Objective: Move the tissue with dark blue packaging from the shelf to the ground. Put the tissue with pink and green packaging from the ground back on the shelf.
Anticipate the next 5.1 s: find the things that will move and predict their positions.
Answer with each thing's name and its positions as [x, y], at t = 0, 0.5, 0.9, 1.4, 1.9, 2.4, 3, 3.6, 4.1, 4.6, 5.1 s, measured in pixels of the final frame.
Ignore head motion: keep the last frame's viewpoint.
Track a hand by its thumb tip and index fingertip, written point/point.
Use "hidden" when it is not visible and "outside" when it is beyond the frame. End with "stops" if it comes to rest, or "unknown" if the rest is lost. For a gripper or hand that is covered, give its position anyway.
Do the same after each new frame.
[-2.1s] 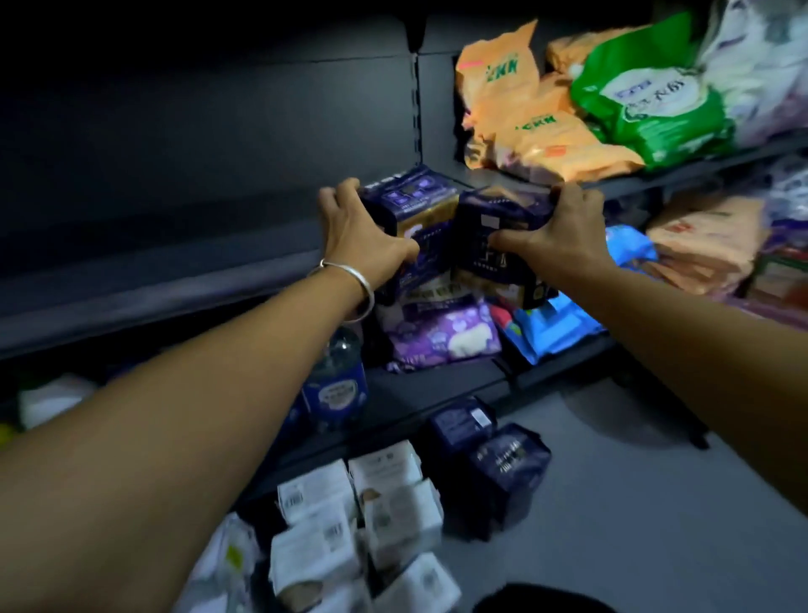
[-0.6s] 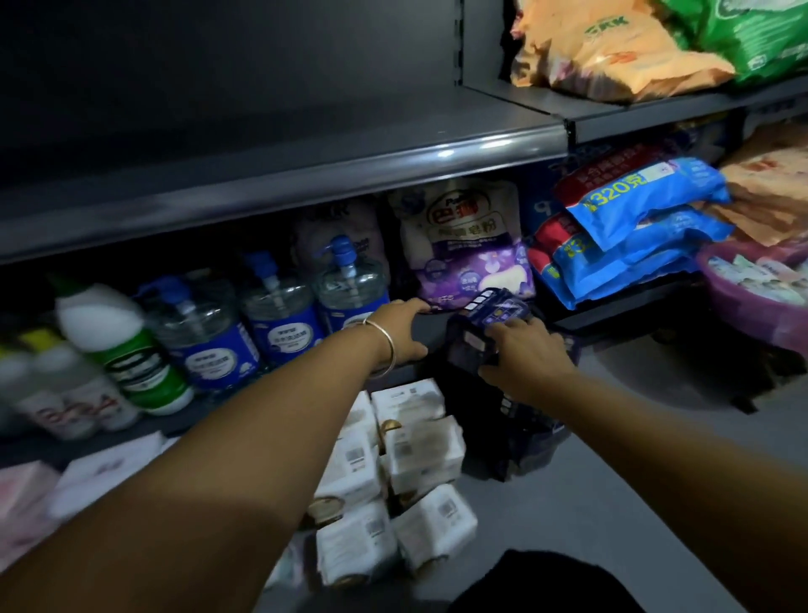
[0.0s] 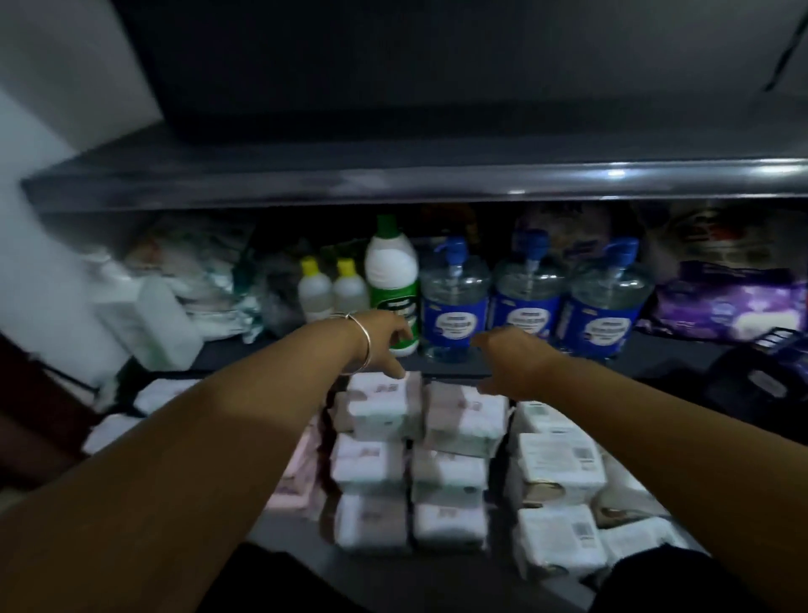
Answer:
pink and green tissue pack: [164, 396] [164, 396] [164, 396] [164, 396] [171, 400] [98, 304] [110, 66] [153, 75] [164, 78] [158, 76] [119, 36]
pink and green tissue pack: [114, 434] [114, 434] [114, 434] [114, 434] [140, 443] [50, 365] outside [111, 105] [119, 107] [126, 112] [118, 115]
left hand: [404, 373]/[408, 333] [268, 353]/[283, 319] [143, 391]/[165, 358] [134, 445]/[169, 401] [126, 460]/[165, 424] [57, 373]/[100, 348] [11, 123]/[33, 94] [110, 117]/[134, 79] [111, 118]/[129, 73] [108, 121]/[130, 77] [108, 93]/[113, 65]
right hand: [477, 382]/[474, 345] [335, 369]/[339, 331] [184, 396]/[196, 368] [191, 416]/[203, 378] [195, 409]/[209, 380] [142, 321]/[167, 296] [135, 76]/[156, 35] [185, 99]/[186, 77] [199, 84]/[198, 72] [195, 83]/[197, 62] [160, 45]/[156, 12]

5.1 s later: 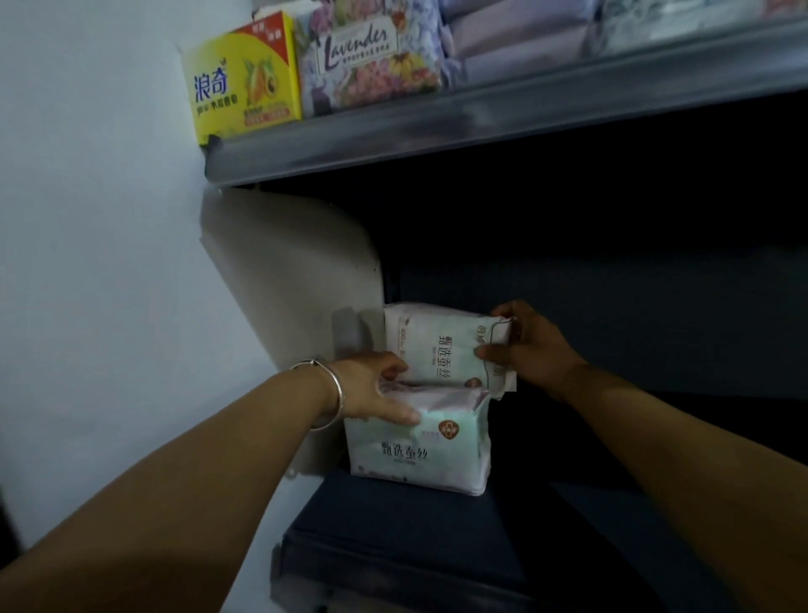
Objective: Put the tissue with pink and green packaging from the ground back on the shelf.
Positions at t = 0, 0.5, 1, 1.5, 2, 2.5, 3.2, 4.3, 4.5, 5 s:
pink and green tissue pack: [448, 350] [459, 335] [467, 344] [474, 331] [473, 345] [449, 340] [446, 367] [435, 350] [443, 343] [443, 343]
pink and green tissue pack: [418, 439] [420, 438] [420, 438] [420, 438] [420, 438] [420, 438] [418, 438] [425, 411] [427, 406] [436, 380]
left hand: [420, 417]/[411, 366] [385, 280]/[412, 326] [430, 331]/[431, 328] [436, 360]/[409, 298] [472, 351]/[448, 286] [421, 347]/[412, 337] [400, 448]/[421, 389] [415, 414]/[422, 365] [415, 410]/[414, 354] [387, 407]/[384, 363]
right hand: [475, 350]/[488, 321] [493, 347]/[502, 314] [517, 312]/[512, 317] [504, 335]/[510, 307] [474, 332]/[487, 260] [484, 349]/[497, 326] [474, 381]/[478, 342] [466, 324]/[455, 349] [438, 408]/[453, 366] [448, 377]/[484, 342]

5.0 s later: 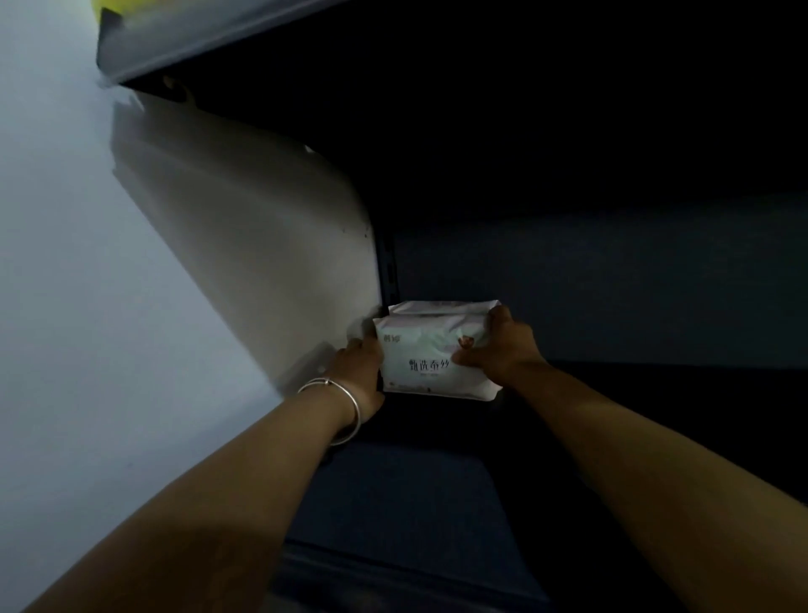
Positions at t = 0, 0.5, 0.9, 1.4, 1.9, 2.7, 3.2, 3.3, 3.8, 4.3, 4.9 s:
pink and green tissue pack: [437, 358] [438, 333] stops
pink and green tissue pack: hidden hidden outside outside outside outside outside outside [511, 385] [465, 346] [428, 353]
left hand: [381, 389]/[377, 339] [365, 439]/[372, 409] outside outside unknown
right hand: [450, 354]/[491, 314] [455, 411]/[448, 370] outside outside outside outside outside outside/[530, 548] [554, 374]/[549, 320] [486, 355]/[481, 318] [449, 372]/[455, 332]

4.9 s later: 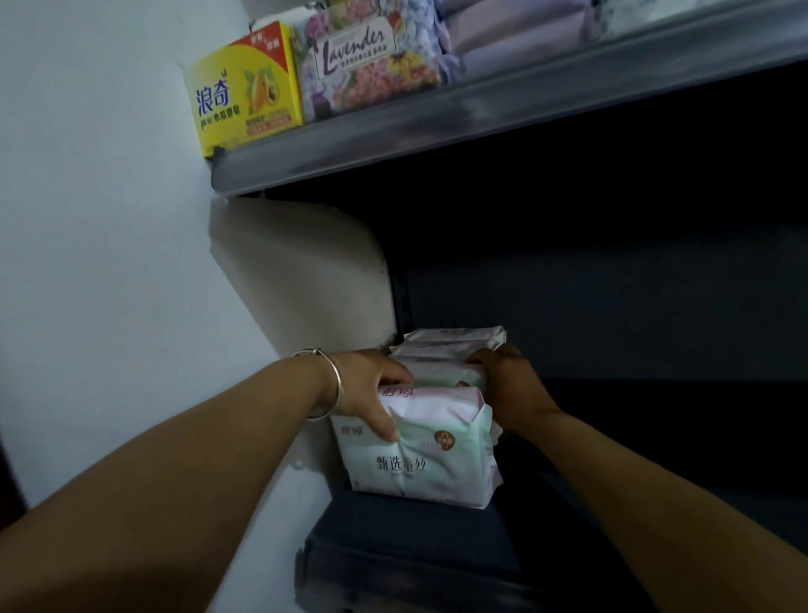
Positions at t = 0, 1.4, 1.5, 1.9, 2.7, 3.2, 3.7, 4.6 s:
pink and green tissue pack: [417, 446] [423, 419] [426, 424] [418, 402] stops
left hand: [399, 434]/[414, 393] [368, 430]/[377, 379] [371, 465]/[382, 418] outside outside outside outside outside
right hand: [461, 392]/[464, 356] [452, 419]/[476, 358] [464, 472]/[464, 412] outside outside outside outside outside

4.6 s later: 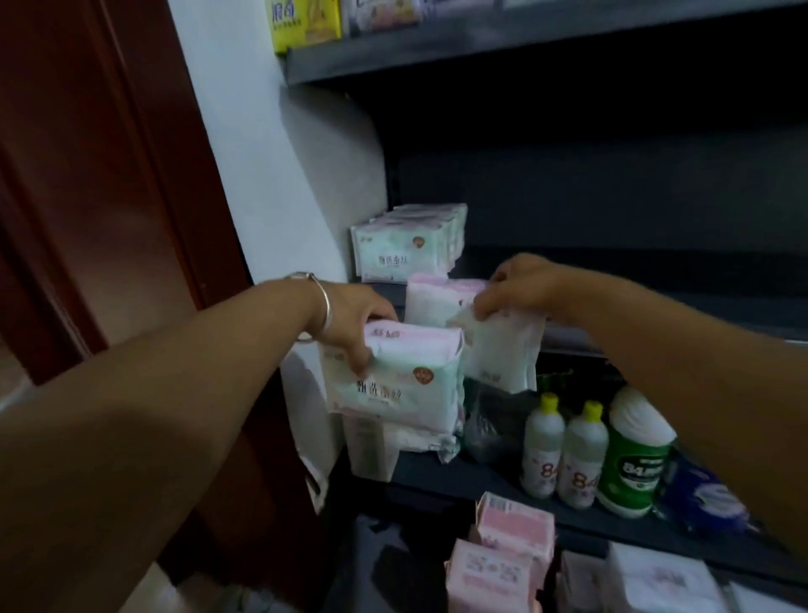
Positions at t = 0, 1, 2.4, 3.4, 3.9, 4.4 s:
pink and green tissue pack: [394, 375] [402, 261] [427, 258] stops
pink and green tissue pack: [477, 329] [507, 237] [508, 176] [444, 178] [431, 185] [430, 186]
left hand: [366, 377]/[395, 339] [387, 259]/[404, 233] [506, 191]/[486, 176] [411, 200]/[409, 201] [410, 206]/[411, 207] [417, 205]/[418, 204]
right hand: [470, 315]/[481, 303] [503, 224]/[522, 222] [521, 188]/[514, 198] [453, 185]/[470, 177] [442, 191]/[465, 184] [440, 194]/[466, 191]

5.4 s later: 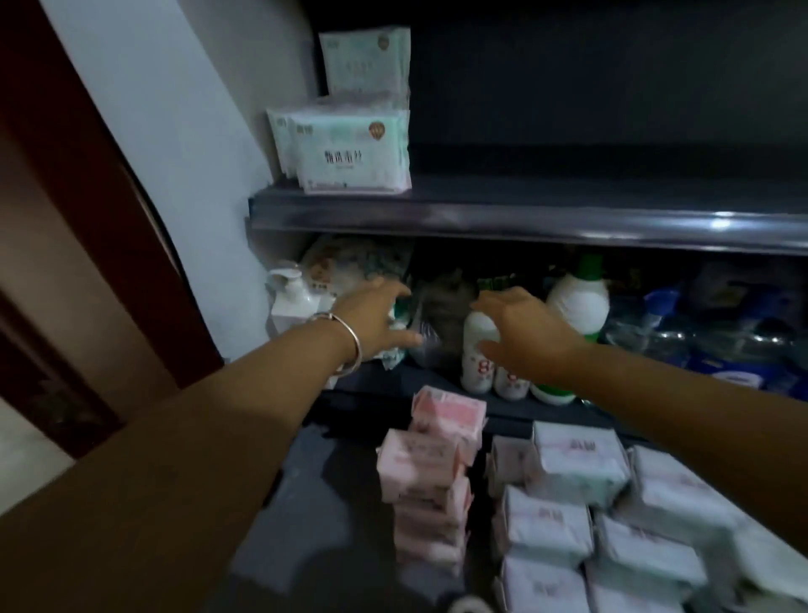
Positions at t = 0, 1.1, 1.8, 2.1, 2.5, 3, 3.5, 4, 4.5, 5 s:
small pink tissue pack: [418, 465] [423, 433] [536, 178] [523, 121] [490, 101] [478, 130] [470, 113] [471, 110] [471, 85] [471, 85]
small pink tissue pack: [448, 420] [468, 382] [617, 122] [608, 103] [575, 84] [552, 108] [542, 101] [535, 105] [546, 70] [501, 118]
left hand: [421, 339]/[408, 290] [393, 451]/[421, 407] [491, 209]/[513, 163] [492, 155]/[507, 117] [473, 121]/[483, 87] [473, 146]/[480, 108] [490, 126]/[486, 98] [496, 131]/[489, 88] [547, 95]/[523, 81] [476, 145]/[497, 96]
right hand: [475, 341]/[472, 304] [477, 395]/[490, 369] [616, 146]/[630, 96] [604, 128]/[629, 77] [575, 105]/[598, 67] [553, 123]/[578, 90] [544, 116]/[563, 90] [539, 122]/[558, 99] [538, 103]/[541, 115] [500, 138]/[516, 95]

